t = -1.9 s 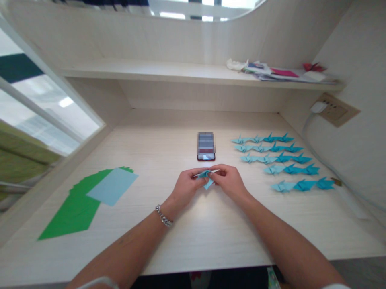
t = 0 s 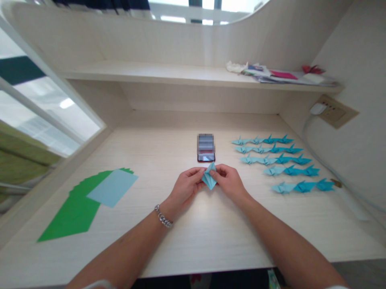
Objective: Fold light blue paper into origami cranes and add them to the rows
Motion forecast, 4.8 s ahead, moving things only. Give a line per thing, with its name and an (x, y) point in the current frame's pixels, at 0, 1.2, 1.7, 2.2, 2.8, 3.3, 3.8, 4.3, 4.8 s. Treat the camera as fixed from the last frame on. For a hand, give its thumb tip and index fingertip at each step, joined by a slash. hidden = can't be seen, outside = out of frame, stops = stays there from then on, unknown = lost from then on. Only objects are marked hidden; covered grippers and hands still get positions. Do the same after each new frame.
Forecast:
light blue folded origami paper: (209, 177) (208, 180) (207, 180) (210, 184) (209, 188) stops
left hand: (206, 171)/(210, 170) (209, 174)/(210, 172) (209, 174)/(209, 174) (212, 179)/(212, 180) (214, 186)/(212, 188) (214, 186)/(211, 188) (214, 187)/(213, 190) (214, 184)/(213, 188) (213, 183)/(211, 191)

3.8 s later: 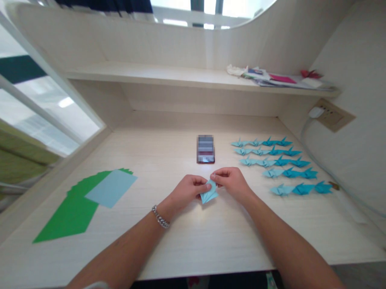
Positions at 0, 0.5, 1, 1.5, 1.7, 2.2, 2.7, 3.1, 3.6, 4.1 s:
light blue folded origami paper: (209, 192) (209, 191) (209, 191) (209, 192) (209, 193) (210, 190) (207, 181) stops
left hand: (214, 188)/(213, 191) (213, 185)/(212, 190) (213, 184)/(210, 192) (213, 183)/(208, 193) (214, 184)/(211, 191) (214, 183)/(213, 190) (208, 177)/(210, 175) (210, 178)/(208, 178) stops
right hand: (211, 178)/(211, 178) (211, 176)/(212, 178) (210, 175)/(213, 179) (210, 178)/(214, 183) (211, 179)/(215, 184) (214, 168)/(211, 175) (209, 176)/(211, 175) stops

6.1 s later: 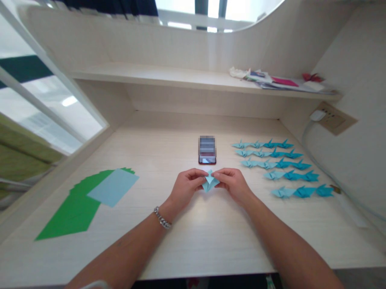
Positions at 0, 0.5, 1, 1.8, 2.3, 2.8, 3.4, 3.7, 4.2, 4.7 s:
light blue folded origami paper: (210, 181) (209, 183) (209, 177) (212, 178) (210, 174) (209, 173) (207, 172) (207, 173) (207, 171) (207, 181)
left hand: (208, 179)/(208, 175) (210, 180)/(207, 174) (214, 184)/(210, 177) (206, 179)/(207, 171) (204, 172)/(203, 168) (207, 174)/(205, 171) (206, 174)/(205, 169) (206, 175)/(205, 168) (204, 173)/(204, 166) (208, 180)/(209, 168)
right hand: (214, 177)/(212, 176) (211, 181)/(214, 178) (212, 176)/(216, 169) (214, 172)/(215, 174) (214, 172)/(216, 174) (212, 176)/(211, 174) (211, 178)/(210, 171) (212, 177)/(210, 172) (217, 174)/(213, 166) (213, 175)/(210, 172)

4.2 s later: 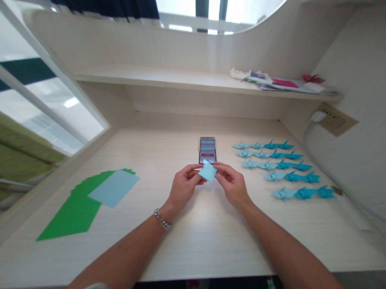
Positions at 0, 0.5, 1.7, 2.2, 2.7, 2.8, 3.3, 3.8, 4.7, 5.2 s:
light blue folded origami paper: (207, 172) (207, 182) (206, 183) (208, 179) (201, 178) (202, 179) (206, 181) stops
left hand: (205, 174)/(205, 167) (208, 181)/(209, 169) (210, 179)/(212, 174) (208, 176)/(212, 171) (206, 175)/(206, 173) (206, 177)/(206, 174) (208, 177)/(208, 175) stops
right hand: (217, 175)/(214, 167) (214, 176)/(211, 173) (212, 175)/(212, 181) (214, 174)/(213, 180) (210, 177)/(212, 177) (209, 180)/(211, 178) (213, 175)/(210, 176) (209, 181)/(208, 177) (211, 179)/(210, 176) (211, 178)/(208, 176)

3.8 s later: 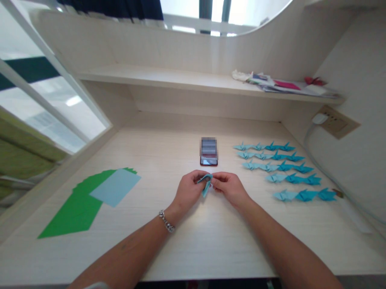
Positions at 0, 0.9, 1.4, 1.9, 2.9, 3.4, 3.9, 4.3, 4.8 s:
left hand: (210, 180)/(212, 175) (212, 182)/(210, 174) (211, 180)/(211, 175) (213, 184)/(215, 174) (216, 188)/(214, 173) (218, 190)/(215, 172) (210, 178)/(213, 176) (211, 178)/(214, 178) (213, 184)/(214, 180)

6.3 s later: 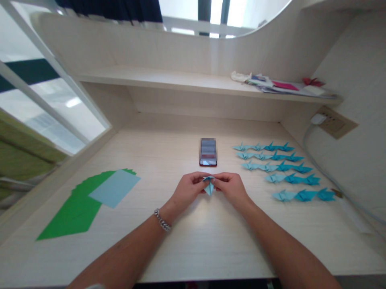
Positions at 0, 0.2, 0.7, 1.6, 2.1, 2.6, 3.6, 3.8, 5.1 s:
left hand: (213, 182)/(213, 177) (212, 181)/(213, 178) (206, 174)/(211, 172) (209, 177)/(211, 175) (209, 177)/(211, 176) (210, 177)/(210, 179) (212, 179)/(212, 180) (212, 180)/(211, 181) (212, 184)/(214, 186)

